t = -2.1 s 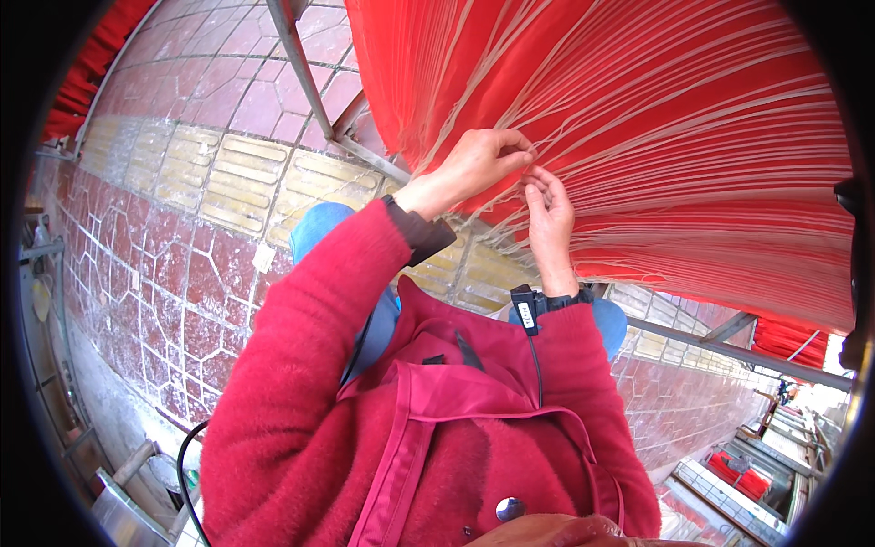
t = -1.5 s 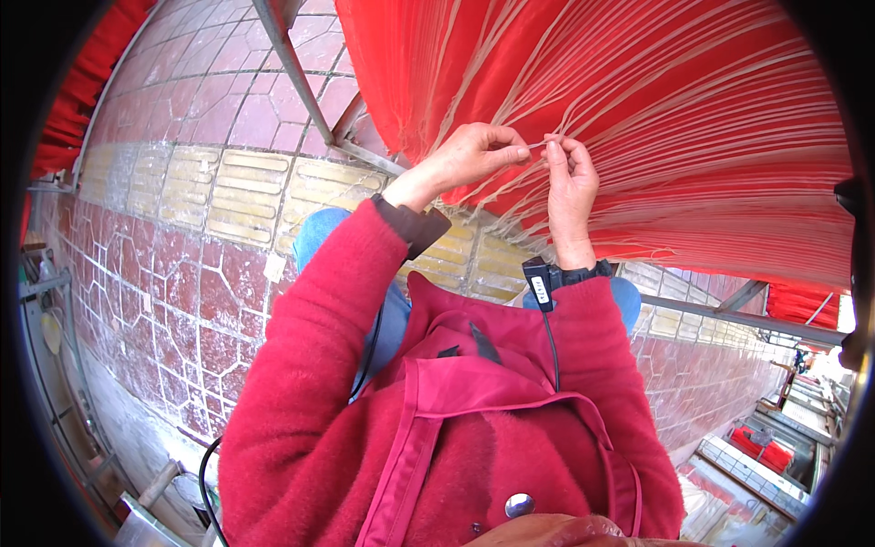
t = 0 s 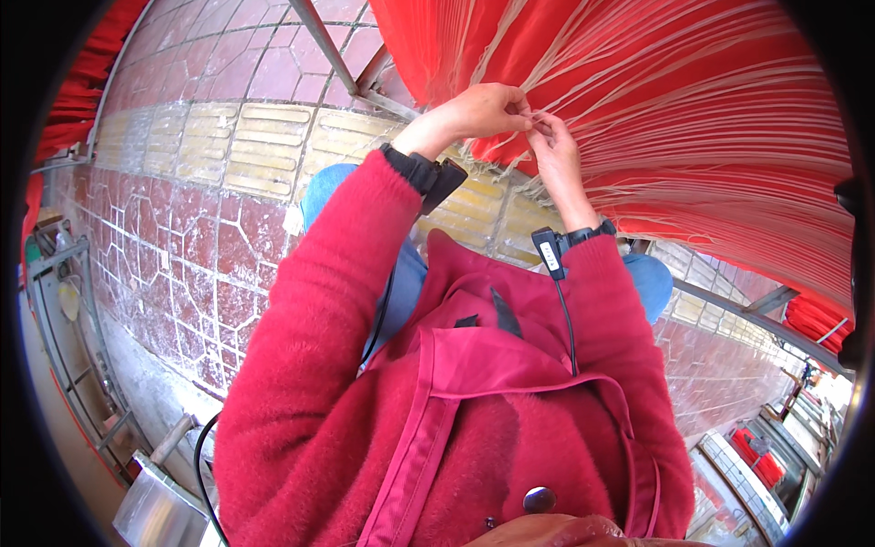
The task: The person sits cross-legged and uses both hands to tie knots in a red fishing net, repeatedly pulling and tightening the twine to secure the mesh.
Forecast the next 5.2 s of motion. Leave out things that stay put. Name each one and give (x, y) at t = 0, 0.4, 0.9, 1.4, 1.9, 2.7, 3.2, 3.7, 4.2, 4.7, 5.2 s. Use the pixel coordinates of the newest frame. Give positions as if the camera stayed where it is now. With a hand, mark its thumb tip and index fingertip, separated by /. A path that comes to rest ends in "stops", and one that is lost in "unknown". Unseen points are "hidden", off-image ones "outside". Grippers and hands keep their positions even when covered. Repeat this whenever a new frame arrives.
single thin pale strand: (533, 119) (523, 131) (511, 116) (497, 51) (486, 45) hidden hidden hidden hidden hidden hidden
left hand: (527, 123)/(521, 114) (520, 132)/(518, 119) (513, 87)/(513, 94) (478, 54)/(472, 57) (466, 45)/(462, 43) (501, 111)/(495, 111) (505, 122)/(498, 120) (509, 128)/(502, 123) (507, 128)/(500, 124) (500, 122)/(496, 121) (486, 110)/(477, 112)
right hand: (530, 126)/(533, 115) (522, 133)/(519, 131) (551, 149)/(544, 147) (552, 163)/(548, 162) (529, 182)/(524, 182) (514, 153)/(513, 146) (511, 169)/(521, 161) (487, 202)/(497, 198) (494, 190)/(503, 186) (492, 145)/(495, 131) (486, 175)/(488, 174)

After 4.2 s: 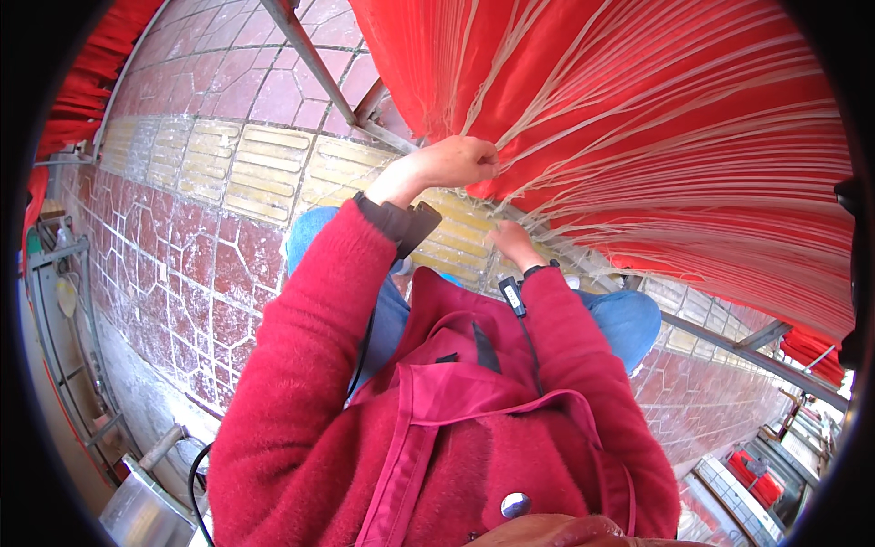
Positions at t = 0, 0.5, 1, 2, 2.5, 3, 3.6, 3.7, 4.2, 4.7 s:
single thin pale strand: hidden hidden hidden (519, 154) (513, 159) (517, 163) (584, 138) (581, 140) (538, 174) (533, 171)
left hand: (497, 172)/(491, 167) (491, 166)/(487, 164) (476, 153)/(468, 154) (498, 164)/(491, 161) (499, 162)/(489, 159) (495, 188)/(493, 180) (581, 134)/(577, 127) (578, 139)/(573, 133) (530, 172)/(528, 166) (526, 166)/(521, 161)
right hand: (487, 227)/(496, 223) (484, 185)/(487, 171) (477, 216)/(479, 214) (535, 168)/(519, 184) (529, 167)/(514, 163) (535, 172)/(530, 162) (511, 185)/(511, 182) (510, 187)/(511, 183) (524, 182)/(523, 178) (531, 185)/(529, 183)

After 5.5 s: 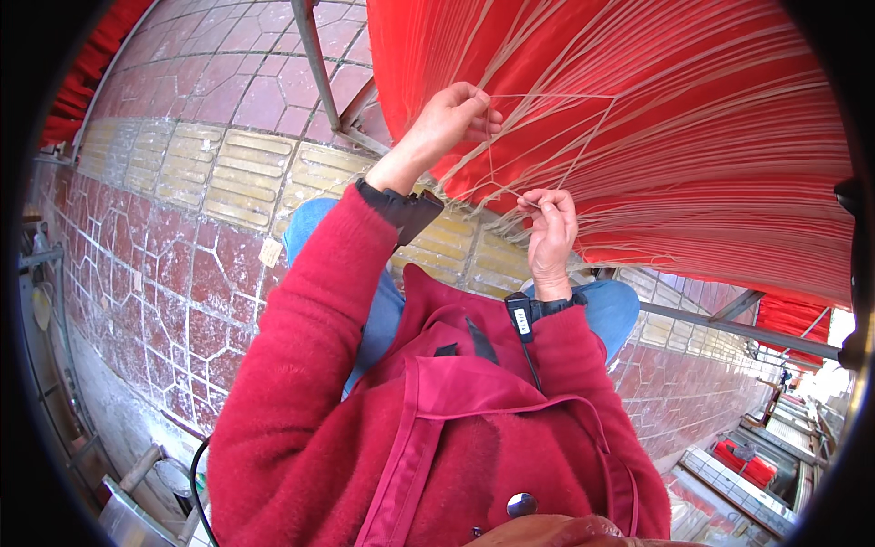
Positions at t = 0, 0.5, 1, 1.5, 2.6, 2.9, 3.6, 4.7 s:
single thin pale strand: (550, 96) (555, 79) (559, 66) (567, 52) (538, 139) (498, 159) hidden hidden
left hand: (487, 93)/(490, 103) (467, 79)/(472, 86) (447, 69)/(454, 72) (431, 63)/(438, 66) (517, 143)/(517, 140) (481, 183)/(479, 178) (425, 181)/(427, 190) (423, 197)/(418, 205)
right hand: (547, 201)/(542, 199) (587, 209)/(583, 205) (606, 217)/(600, 214) (587, 221)/(582, 217) (536, 199)/(526, 195) (483, 211)/(482, 209) (490, 215)/(484, 216) (472, 186)/(466, 184)

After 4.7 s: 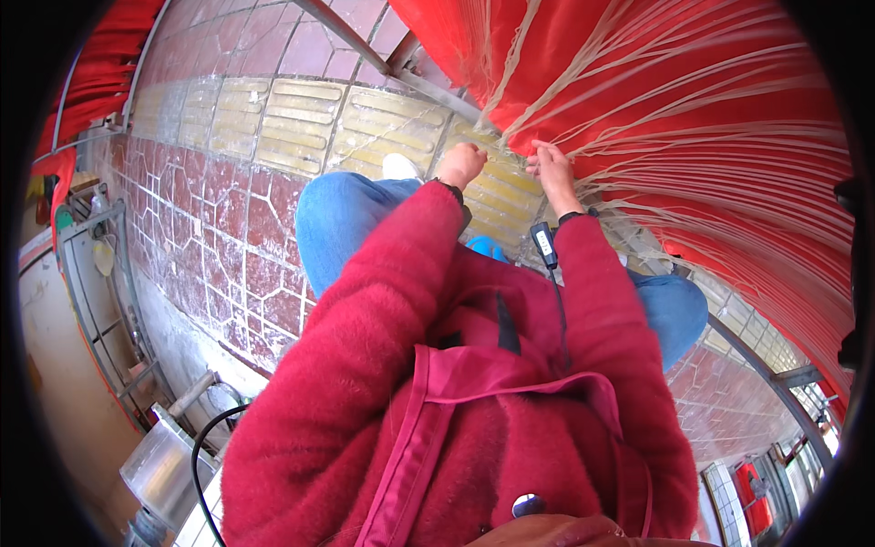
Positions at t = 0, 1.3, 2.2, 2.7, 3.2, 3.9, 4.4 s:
left hand: (482, 151)/(477, 159) (425, 112)/(418, 111) (421, 106)/(415, 107) (473, 139)/(468, 143) (517, 171)/(504, 153) (546, 181)/(546, 172) (546, 128)/(544, 112)
right hand: (538, 145)/(532, 141) (557, 223)/(562, 228) (572, 235)/(581, 250) (530, 193)/(531, 192) (545, 159)/(557, 139) (555, 187)/(558, 185) (561, 171)/(559, 164)

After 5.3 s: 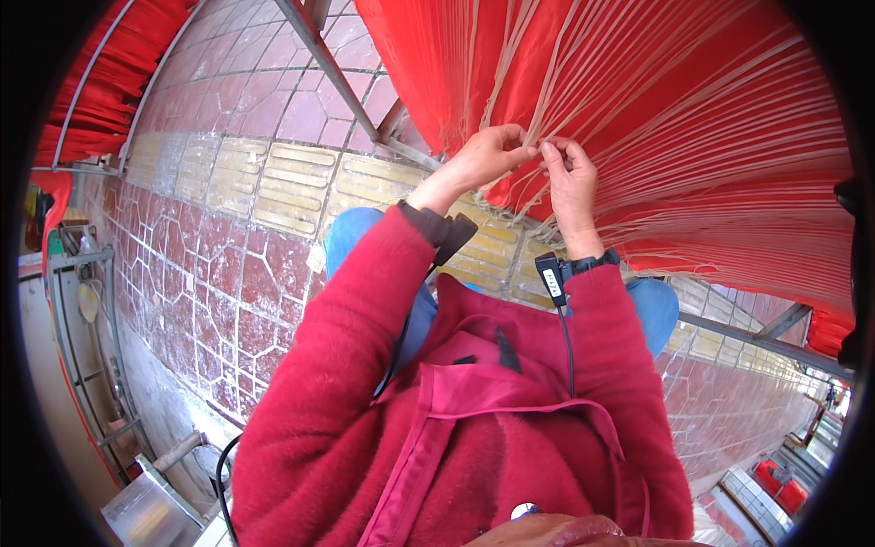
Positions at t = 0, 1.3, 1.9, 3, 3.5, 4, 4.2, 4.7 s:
bunch of pale noodle-like strands: (535, 129) (546, 160) (561, 170) (514, 173) (523, 181) (528, 185) (530, 190) (531, 143)
left hand: (532, 152)/(527, 150) (554, 187)/(558, 161) (574, 181)/(578, 182) (540, 194)/(541, 191) (552, 209)/(551, 200) (555, 211)/(555, 201) (555, 216)/(553, 203) (549, 164)/(558, 151)
right hand: (547, 144)/(544, 140) (560, 186)/(557, 173) (585, 215)/(583, 204) outside (611, 218)/(588, 215) (566, 193)/(578, 184) (563, 192)/(575, 181) (545, 184)/(557, 173)

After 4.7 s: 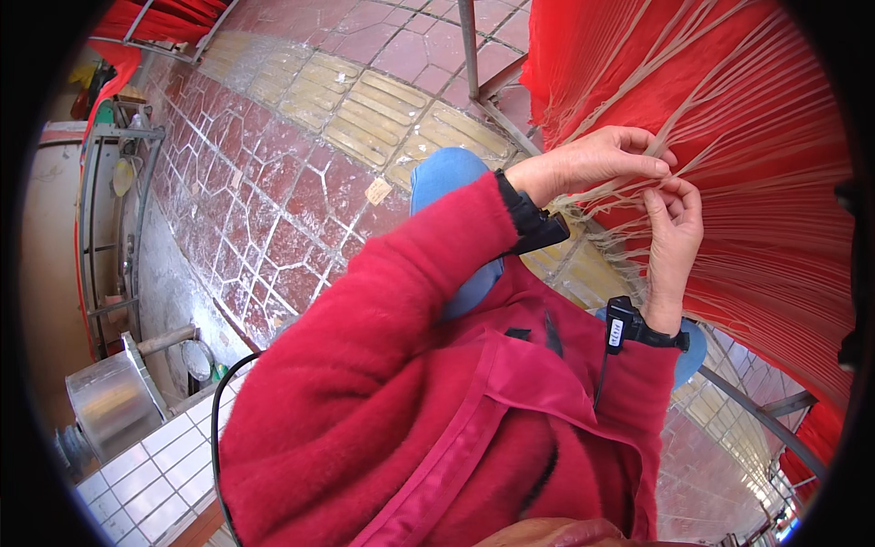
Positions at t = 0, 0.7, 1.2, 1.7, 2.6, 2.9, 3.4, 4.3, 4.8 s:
bunch of pale noodle-like strands: (656, 146) (663, 136) (652, 116) (633, 134) (614, 140) (602, 151) (586, 113) (591, 162) (581, 110)
left hand: (663, 170)/(669, 164) (673, 165)/(675, 163) (665, 132)/(667, 137) (638, 158)/(640, 146) (614, 153)/(607, 139) (598, 161)/(591, 148) (583, 120)/(573, 109) (586, 184)/(594, 173) (576, 112)/(579, 107)
right hand: (651, 187)/(662, 183) (700, 160)/(695, 157) (717, 178)/(706, 166) (637, 169)/(643, 162) (616, 172)/(620, 160) (602, 170)/(605, 164) (641, 202)/(641, 195) (608, 194)/(590, 195) (597, 202)/(590, 204)

